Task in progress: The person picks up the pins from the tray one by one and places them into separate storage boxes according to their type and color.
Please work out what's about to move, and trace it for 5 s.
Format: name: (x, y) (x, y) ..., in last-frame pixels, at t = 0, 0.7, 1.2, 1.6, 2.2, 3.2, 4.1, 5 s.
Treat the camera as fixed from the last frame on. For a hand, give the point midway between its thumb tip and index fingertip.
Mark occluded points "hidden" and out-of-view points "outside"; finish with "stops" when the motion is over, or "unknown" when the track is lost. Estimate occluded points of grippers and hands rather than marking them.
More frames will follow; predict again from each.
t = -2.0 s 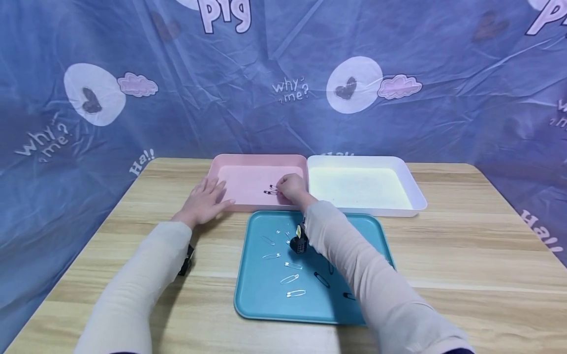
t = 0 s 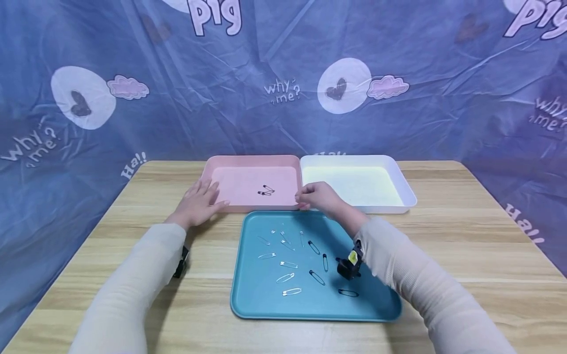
black safety pin: (345, 263) (345, 263) (345, 263) (345, 263) (345, 263) (344, 263) (341, 260) (328, 238)
right hand: (301, 199) (319, 215) (336, 229) (349, 246) (355, 258) (354, 264) (352, 263) (337, 241)

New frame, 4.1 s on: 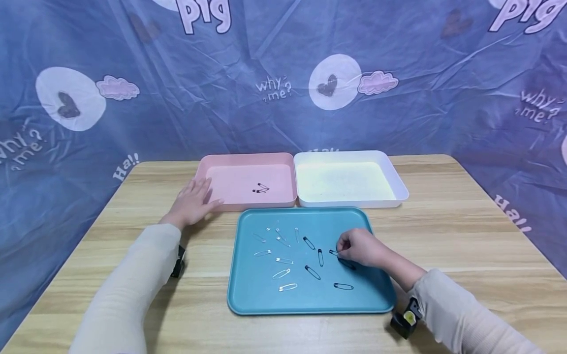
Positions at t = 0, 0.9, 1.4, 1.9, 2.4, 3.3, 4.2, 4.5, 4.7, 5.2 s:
black safety pin: (336, 254) (322, 233) (306, 217) (297, 203) (283, 190) (258, 189) (253, 195) stops
right hand: (346, 257) (332, 235) (313, 219) (304, 205) (291, 193) (266, 186) (261, 192) (263, 192) (265, 191) (273, 189)

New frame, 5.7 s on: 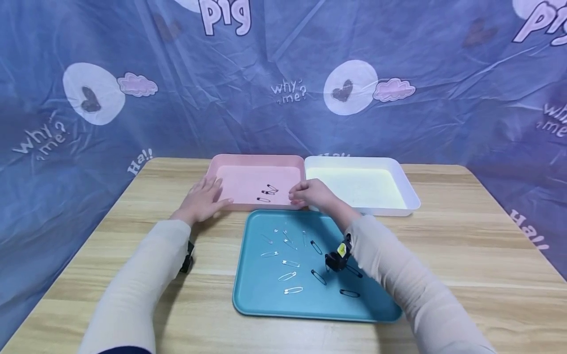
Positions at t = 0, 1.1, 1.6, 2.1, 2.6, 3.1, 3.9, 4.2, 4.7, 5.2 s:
black safety pin: (354, 271) (354, 271) (354, 271) (354, 271) (354, 271) (354, 270) (351, 272) (352, 268) (350, 256) (328, 232)
right hand: (294, 196) (327, 224) (348, 237) (359, 250) (362, 262) (363, 274) (361, 277) (362, 277) (359, 259) (337, 235)

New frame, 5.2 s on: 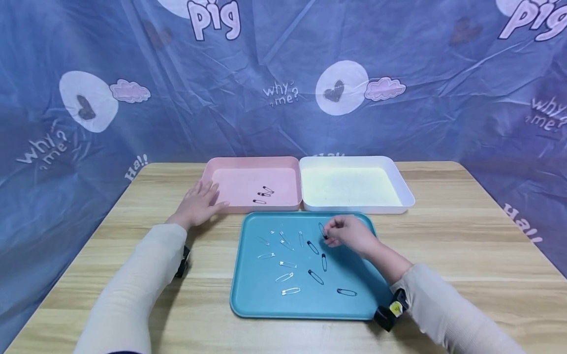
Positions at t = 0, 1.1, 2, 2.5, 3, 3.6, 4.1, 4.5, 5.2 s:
black safety pin: (322, 231) (287, 191) (266, 185) (258, 192) (254, 193) stops
right hand: (332, 233) (294, 193) (272, 187) (264, 192) (261, 193) (264, 191) (270, 189) (280, 192) (298, 207)

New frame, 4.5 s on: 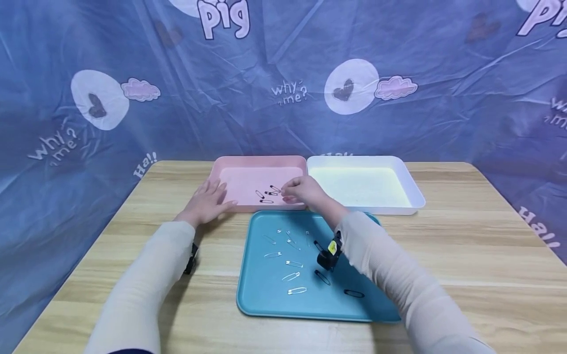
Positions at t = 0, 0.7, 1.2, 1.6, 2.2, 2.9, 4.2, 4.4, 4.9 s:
black safety pin: (317, 245) (317, 245) (317, 245) (317, 245) (319, 246) (317, 246) (291, 200) (290, 194) (280, 186)
right hand: (287, 191) (305, 207) (319, 226) (326, 240) (328, 249) (330, 250) (300, 204) (296, 199) (287, 189)

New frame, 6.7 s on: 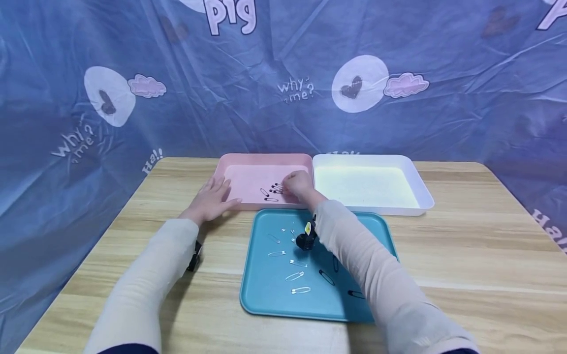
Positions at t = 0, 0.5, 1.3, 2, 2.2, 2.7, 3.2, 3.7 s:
right hand: (288, 185) (297, 183) (317, 202) (337, 230) (344, 239) (359, 258) (366, 281) (367, 296)

